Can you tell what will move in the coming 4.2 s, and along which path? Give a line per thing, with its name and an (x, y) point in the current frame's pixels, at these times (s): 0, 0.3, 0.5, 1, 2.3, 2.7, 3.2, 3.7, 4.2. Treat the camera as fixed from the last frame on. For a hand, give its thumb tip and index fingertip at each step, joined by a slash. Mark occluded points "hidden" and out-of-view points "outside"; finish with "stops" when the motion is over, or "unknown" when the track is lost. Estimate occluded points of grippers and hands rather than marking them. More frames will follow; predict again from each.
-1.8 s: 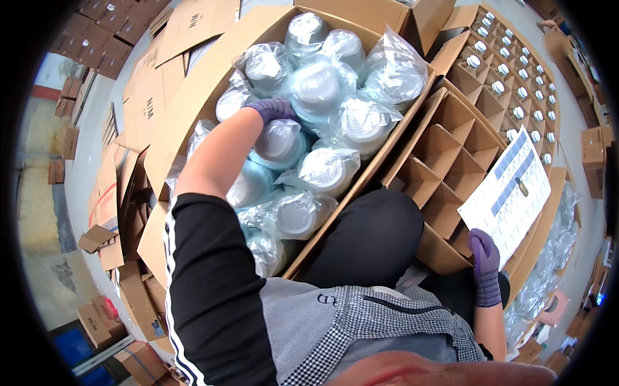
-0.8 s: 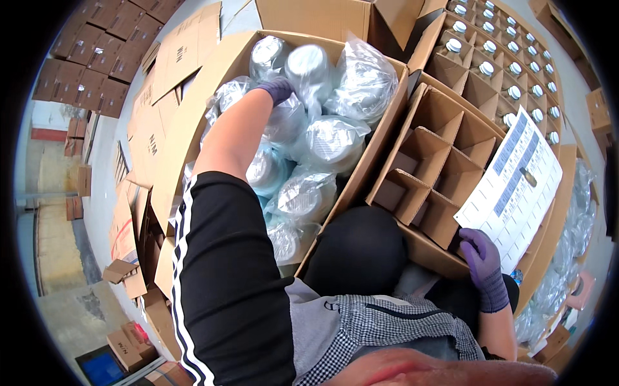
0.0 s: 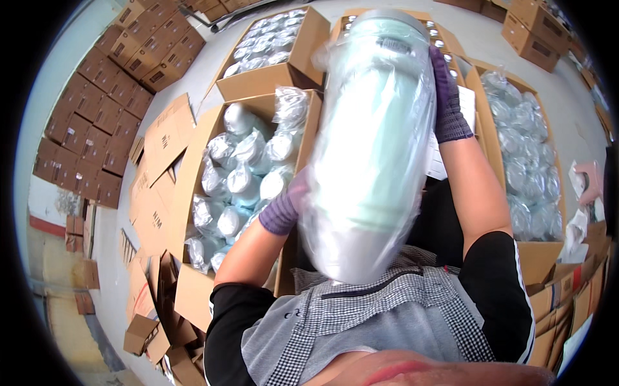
mint green flask shell in plastic bag: (369, 150) (405, 181) (413, 207) (399, 223) (409, 172) (416, 209) (423, 194) stops
grey round screw-on flask base: (387, 24) (415, 111) (425, 144) (410, 156) (417, 151) (424, 165) (429, 119) (434, 116) (431, 103)
left hand: (338, 181)/(347, 163) (363, 136)/(370, 116) (367, 141)/(372, 91) (383, 186)/(375, 136) (442, 223)/(463, 173) (394, 209)/(420, 164) (409, 99)/(413, 99) (421, 108)/(433, 112) (424, 113)/(424, 94)
right hand: (427, 54)/(413, 48) (482, 97)/(475, 74) (520, 97)/(497, 70) (412, 212)/(412, 183) (412, 117)/(391, 126) (464, 164)/(441, 119) (472, 102)/(430, 96) (426, 135)/(439, 95) (433, 115)/(447, 80)

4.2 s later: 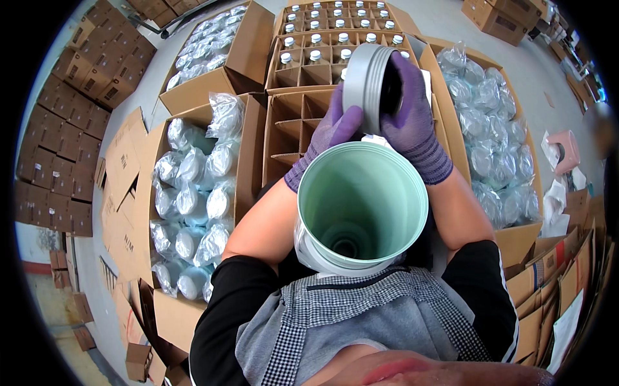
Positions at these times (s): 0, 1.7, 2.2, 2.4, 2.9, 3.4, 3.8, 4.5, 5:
grey round screw-on flask base: (370, 89) (324, 115) (311, 120) (319, 118) (308, 120) (308, 118) (352, 96) (369, 102) (361, 104)
left hand: (356, 107)/(364, 77) (337, 105)/(358, 78) (321, 102)/(355, 79) (330, 114)/(358, 82) (320, 97)/(356, 90) (325, 105)/(353, 80) (322, 104)/(353, 82) (343, 103)/(361, 79) (338, 94)/(370, 84)
right hand: (376, 102)/(390, 58) (366, 118)/(361, 81) (357, 127)/(361, 73) (364, 110)/(369, 85) (359, 130)/(355, 83) (363, 127)/(369, 77) (354, 113)/(352, 86) (358, 108)/(357, 80) (360, 116)/(371, 68)

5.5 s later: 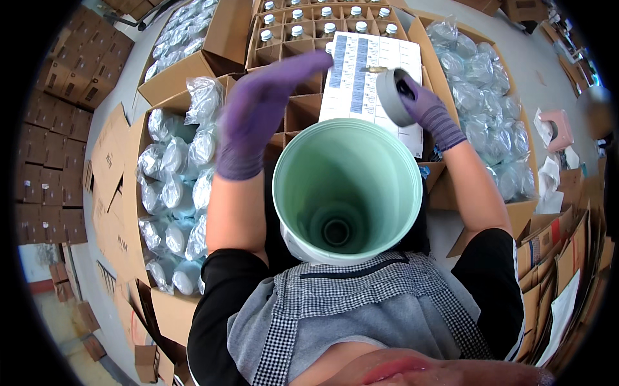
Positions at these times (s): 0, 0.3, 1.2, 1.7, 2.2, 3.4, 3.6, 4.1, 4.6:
mint green flask shell in plastic bag: (346, 198) (337, 169) (351, 172) (351, 172) (348, 190) (337, 194) (337, 194) (336, 197) (340, 185)
grey round screw-on flask base: (397, 96) (397, 111) (397, 111) (397, 111) hidden (387, 107) (332, 52) (329, 120) (346, 108)
silvered glass flask liner: hidden hidden outside (321, 64) (344, 117) (337, 140) (337, 140) hidden hidden
left hand: (253, 101)/(325, 84) (302, 131)/(322, 149) (246, 33)/(290, 38) (235, 25)/outside (347, 165)/(313, 91) (311, 120)/(304, 87) (312, 33)/(317, 22) (300, 176)/(326, 106) (348, 118)/(335, 106)
right hand: (395, 95)/(400, 78) (377, 97)/(380, 80) outside (433, 31)/outside (367, 159)/(373, 95) (388, 102)/(396, 86) (382, 35)/(364, 25) (400, 70)/(358, 77) (365, 76)/(339, 91)

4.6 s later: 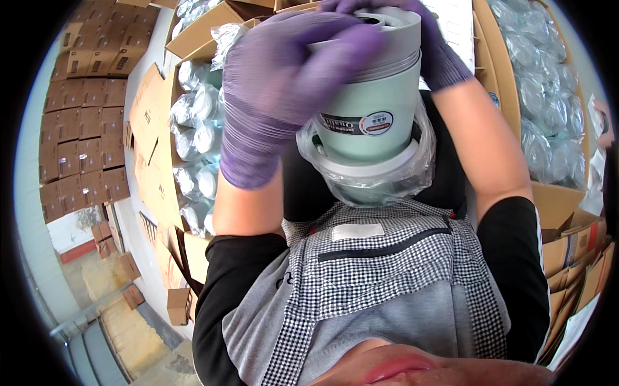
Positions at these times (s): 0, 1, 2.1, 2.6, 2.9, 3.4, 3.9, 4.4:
mint green flask shell in plastic bag: (368, 125) (370, 140) (361, 135) (378, 139) (373, 132) (362, 134) (371, 139) (359, 135)
grey round screw-on flask base: (372, 41) (376, 62) (358, 57) (396, 53) (394, 37) (366, 59) (408, 44) (357, 58)
left hand: (355, 40)/(348, 32) (351, 74)/(343, 43) (325, 68)/(340, 36) (391, 63)/(367, 39) (392, 46)/(371, 27) (362, 69)/(363, 28) (393, 57)/(388, 43) (254, 32)/(316, 48)
right hand: outside/(353, 16) (403, 19)/(370, 20) (393, 20)/(350, 15) (390, 14)/(345, 13) (361, 18)/(326, 22) (407, 27)/(372, 14) (362, 22)/(337, 20) (407, 24)/(381, 31)

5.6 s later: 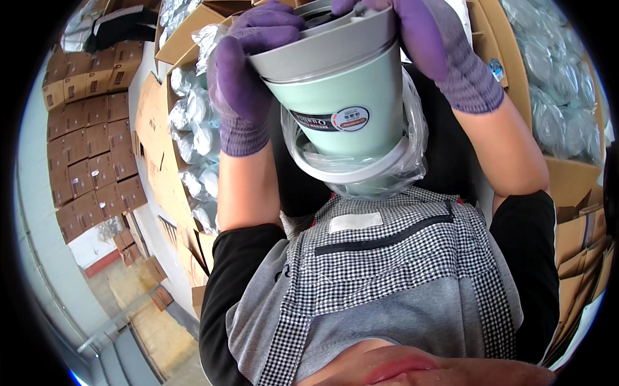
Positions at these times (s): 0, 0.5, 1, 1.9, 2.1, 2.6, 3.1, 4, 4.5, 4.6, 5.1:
mint green flask shell in plastic bag: (346, 121) (348, 107) (342, 140) (347, 136) (344, 140) (338, 120) (344, 119) (365, 153) (347, 101) (356, 102) (353, 120)
grey round screw-on flask base: (327, 41) (329, 26) (323, 57) (327, 45) (323, 57) (309, 47) (321, 45) (268, 46) (332, 19) (334, 20) (345, 28)
left hand: (212, 39)/(282, 18) (221, 28)/(293, 10) (284, 40)/(306, 23) outside/(319, 9) (204, 47)/(293, 22) (230, 28)/(272, 51) (217, 40)/(293, 38) (419, 36)/(378, 12) (285, 7)/(302, 2) outside (306, 18)/(328, 22)
right hand: outside/(365, 13) outside (384, 61)/(368, 41) (397, 6)/(384, 15) (385, 13)/outside (362, 2)/(344, 11) (373, 1)/(348, 7) outside outside outside outside

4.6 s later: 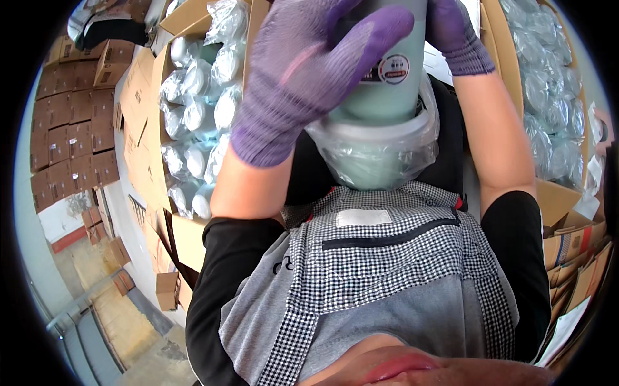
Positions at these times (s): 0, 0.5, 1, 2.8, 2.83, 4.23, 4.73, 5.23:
mint green flask shell in plastic bag: (377, 96) (374, 113) (392, 135) (443, 151) (441, 149) (409, 60) (394, 53) (398, 45)
grey round screw-on flask base: (376, 13) (386, 23) (438, 67) (521, 152) (518, 148) (406, 1) outside outside
left hand: outside outside/(380, 11) (377, 59)/(409, 46) (423, 80)/(428, 64) (423, 81)/(429, 64) outside outside outside
right hand: outside outside (484, 42)/(448, 44) (475, 240)/(457, 56) (468, 252)/(452, 59) outside/(438, 6) outside outside

